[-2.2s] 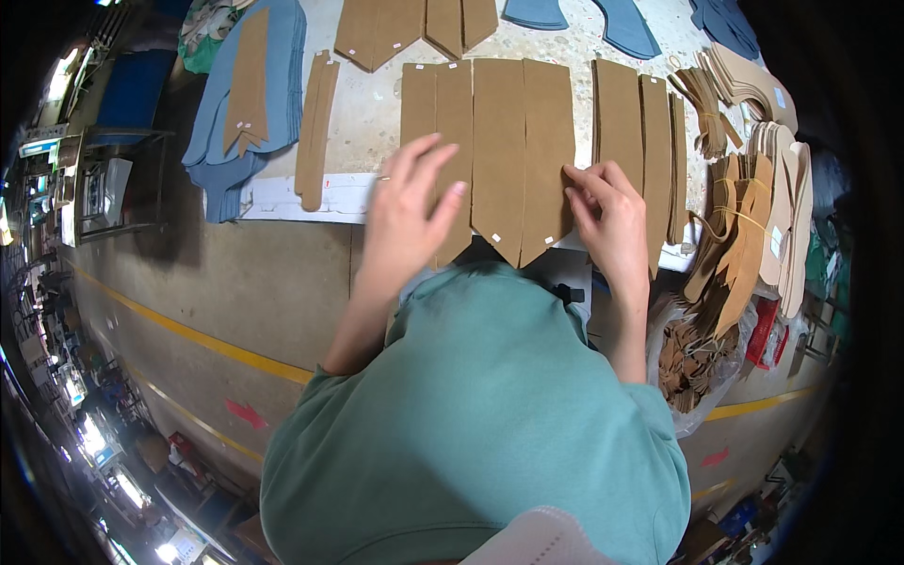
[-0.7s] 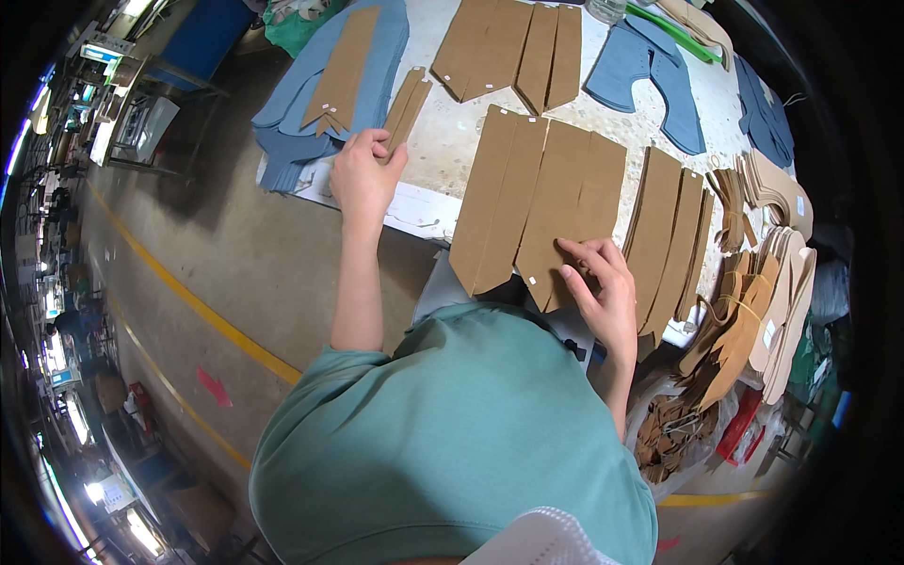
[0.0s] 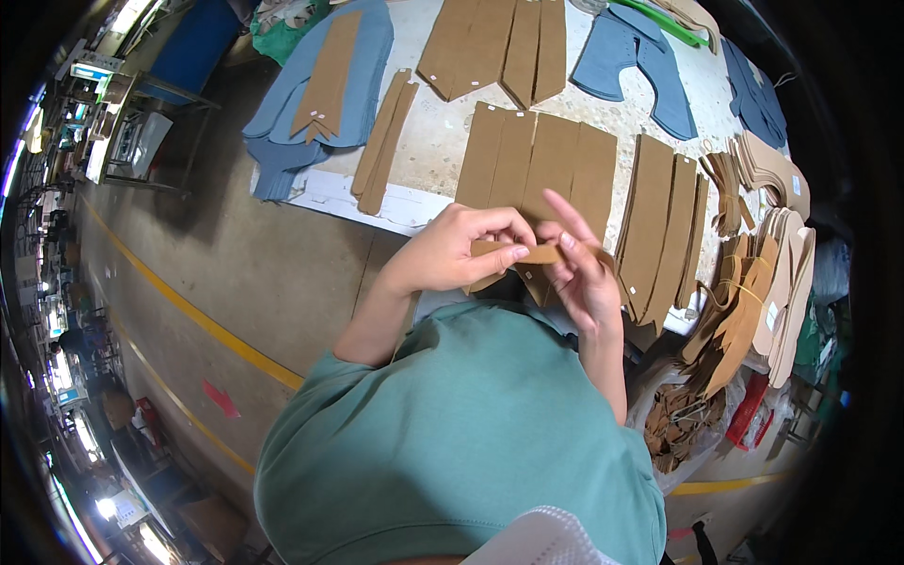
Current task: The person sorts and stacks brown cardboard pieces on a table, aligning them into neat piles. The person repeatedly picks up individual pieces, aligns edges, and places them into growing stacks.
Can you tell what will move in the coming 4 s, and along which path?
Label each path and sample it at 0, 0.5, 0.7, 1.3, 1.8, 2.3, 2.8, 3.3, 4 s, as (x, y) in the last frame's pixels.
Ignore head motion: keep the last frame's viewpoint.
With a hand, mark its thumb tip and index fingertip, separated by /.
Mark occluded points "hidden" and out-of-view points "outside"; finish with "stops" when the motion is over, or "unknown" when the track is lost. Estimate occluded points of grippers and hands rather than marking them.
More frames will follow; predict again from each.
thin brown cardboard strip: (540, 254) (527, 186) (523, 184) (521, 185) (527, 189) (527, 189) (527, 189) (531, 185) (560, 201)
thin brown cardboard strip: (384, 144) (384, 144) (384, 144) (376, 131) (386, 140) (538, 228) (528, 215) (541, 194) (573, 211)
left hand: (515, 249)/(522, 239) (400, 163)/(382, 153) (395, 172)/(376, 163) (369, 162)/(358, 161) (372, 165)/(368, 155) (461, 186)/(464, 180) (456, 197)/(449, 182) (464, 160)/(462, 152) (534, 185)/(549, 168)
right hand: (565, 235)/(547, 197) (583, 215)/(565, 199) (585, 221)/(568, 200) (576, 219)/(569, 198) (586, 231)/(581, 210) (575, 242)/(567, 224) (586, 257)/(593, 245) (599, 220)/(600, 213) (595, 221)/(603, 208)

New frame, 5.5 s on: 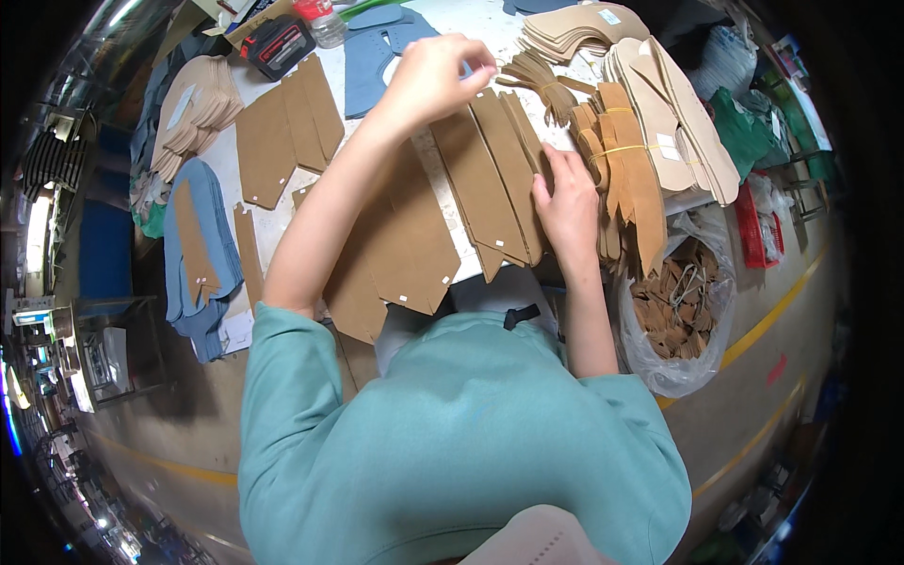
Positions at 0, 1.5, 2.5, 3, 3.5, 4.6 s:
wide slant-ended brown cardboard piece: (422, 226) (422, 226) (422, 226) (422, 226) (425, 222) (464, 182)
left hand: (486, 73)/(486, 65) (504, 120)/(528, 114) (311, 271)/(298, 234) (314, 263)/(294, 243) (338, 268)/(319, 242) (378, 280)/(360, 244)
right hand: (540, 179)/(545, 149) (547, 183)/(556, 150) (531, 147)/(530, 120) (429, 199)/(426, 151) (448, 252)/(442, 209) (426, 236)/(421, 185)

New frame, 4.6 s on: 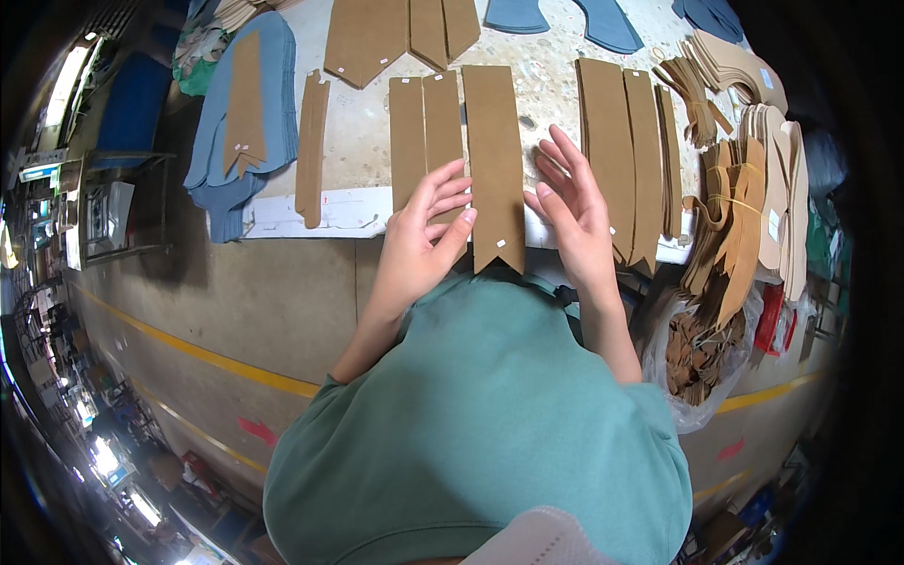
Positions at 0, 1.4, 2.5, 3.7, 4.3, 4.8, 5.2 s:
narrow slant-ended brown cardboard piece: (445, 148) (445, 148) (447, 166) (562, 138) (649, 164) stops
narrow slant-ended brown cardboard piece: (408, 153) (408, 153) (394, 188) (573, 140) hidden hidden hidden
left hand: (468, 212)/(458, 164) (383, 215)/(383, 241) (406, 221)/(391, 189) (458, 215)/(464, 191) (453, 212)/(460, 193) (454, 215)/(460, 193) (429, 99)/(428, 84)
right hand: (539, 186)/(552, 131) (623, 175)/(634, 140) (463, 201)/(463, 150) (590, 165)/(570, 130) (660, 180)/(664, 156) (654, 218)/(655, 209) (541, 196)/(536, 182)

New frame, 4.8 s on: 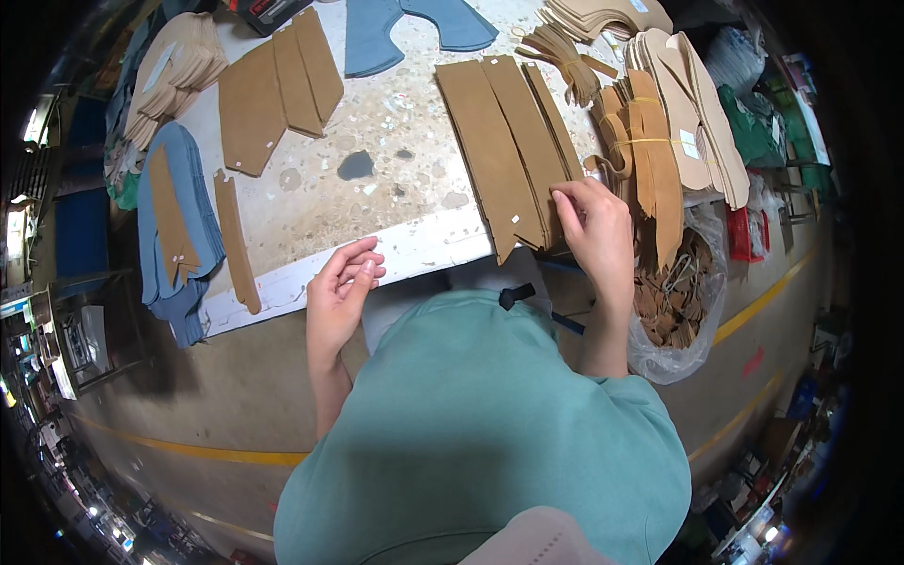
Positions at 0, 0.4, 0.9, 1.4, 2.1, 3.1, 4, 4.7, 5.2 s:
wide slant-ended brown cardboard piece: hidden (225, 126) (244, 123) (229, 140) (389, 198) (339, 235) (308, 246) (305, 254) (305, 254)
wide slant-ended brown cardboard piece: hidden hidden hidden (257, 102) (260, 113) (310, 242) (268, 267) stops
narrow slant-ended brown cardboard piece: hidden (285, 92) (285, 92) (285, 92) (285, 92) (285, 92) (285, 92) (291, 90) (348, 183)
left hand: (370, 263)/(372, 240) (311, 169)/(308, 155) (247, 121)/(225, 128) (222, 97)/(224, 75) (259, 135)/(254, 126) (328, 299)/(335, 312) (270, 186)/(260, 177) (298, 107)/(299, 94) (320, 98)/(324, 96)
right hand: (559, 193)/(558, 184) (437, 219)/(427, 208) (402, 235)/(391, 224) (407, 216)/(395, 196) (433, 231)/(424, 176) (405, 244)/(381, 208) (362, 238)/(341, 203) (347, 216)/(327, 180) (389, 200)/(378, 162)

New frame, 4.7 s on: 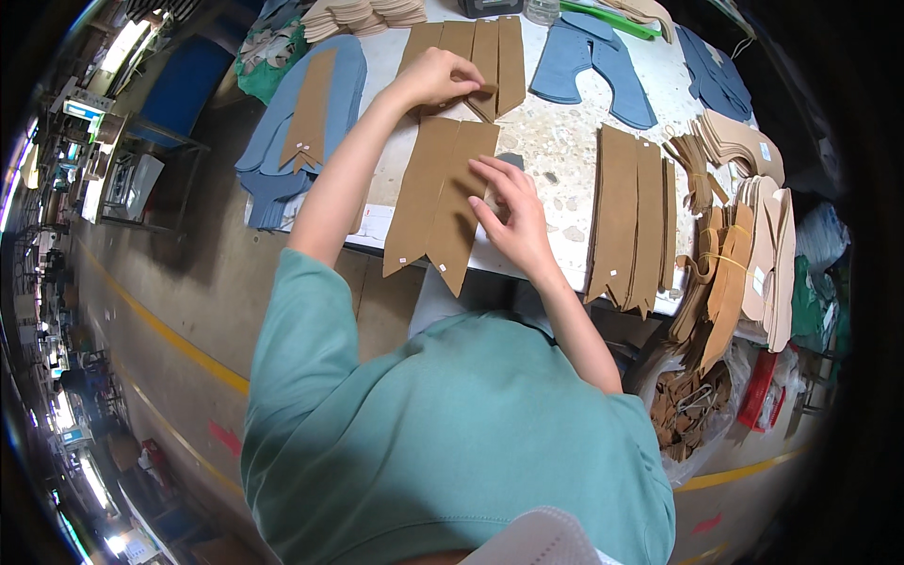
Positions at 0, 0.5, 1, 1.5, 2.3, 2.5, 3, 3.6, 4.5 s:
narrow slant-ended brown cardboard piece: (483, 73) (506, 172) (498, 210) (511, 204) stops
narrow slant-ended brown cardboard piece: (511, 65) (511, 65) (511, 65) (512, 62) (535, 170) (533, 194) (543, 203) (540, 192) (543, 205)
left hand: (476, 91)/(480, 81) (506, 95)/(507, 95) (514, 109)/(512, 88) (511, 101)/(507, 89) (417, 199)/(415, 175) (424, 216)/(413, 184) (435, 229)/(421, 197) (473, 217)/(456, 165) (351, 189)/(341, 190)
right hand: (480, 199)/(480, 161) (517, 207)/(522, 172) (506, 251)/(508, 214) (534, 237)/(535, 208) (545, 224)/(548, 186) (547, 252)/(547, 217) (569, 267)/(562, 237) (540, 239)/(540, 210) (505, 228)/(507, 190)

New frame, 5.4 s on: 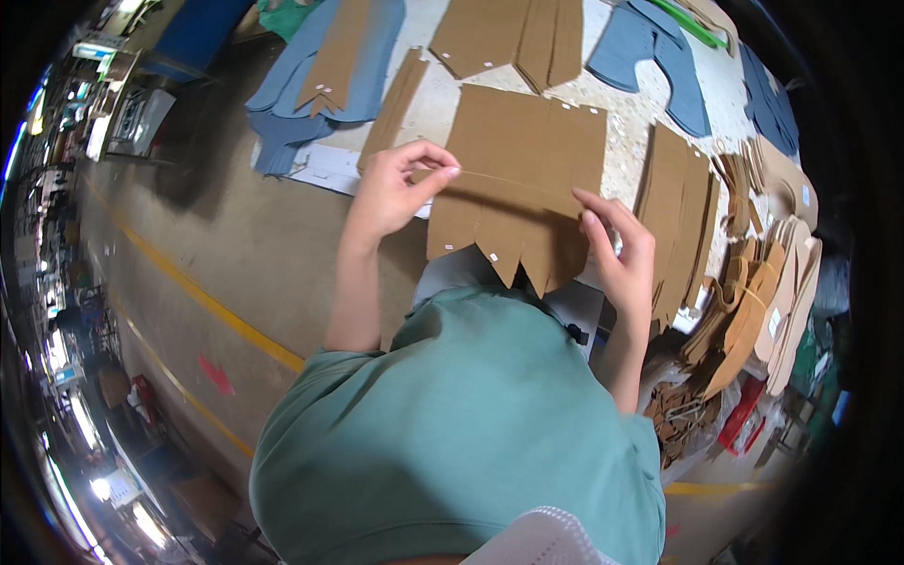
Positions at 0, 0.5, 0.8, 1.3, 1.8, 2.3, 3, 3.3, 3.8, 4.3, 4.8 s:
thin brown cardboard strip: (501, 188) (515, 191) (515, 191) (515, 191) (515, 191) (515, 191) (516, 192) (555, 183) (526, 161) (518, 183) (515, 180)
thin brown cardboard strip: (393, 110) (398, 105) (418, 116) (505, 211) (515, 206) (517, 203) (516, 193) (555, 184) (525, 164) (518, 184) (515, 181)
left hand: (454, 174)/(454, 168) (389, 143)/(376, 133) (408, 147)/(399, 139) (467, 200)/(470, 195) (427, 178)/(423, 167) (442, 184)/(442, 170) (446, 164)/(449, 155) (568, 190)/(581, 177) (493, 121)/(491, 111) (469, 174)/(478, 151) (469, 169)/(469, 150)
right hand: (584, 216)/(574, 196) (627, 217)/(630, 200) (583, 229)/(581, 208) (565, 227)/(561, 211) (628, 230)/(632, 225) (600, 230)/(607, 225) (593, 211)/(599, 206) (597, 209)/(607, 197) (581, 212)/(574, 192) (576, 221)/(576, 190) (575, 215)/(579, 197)

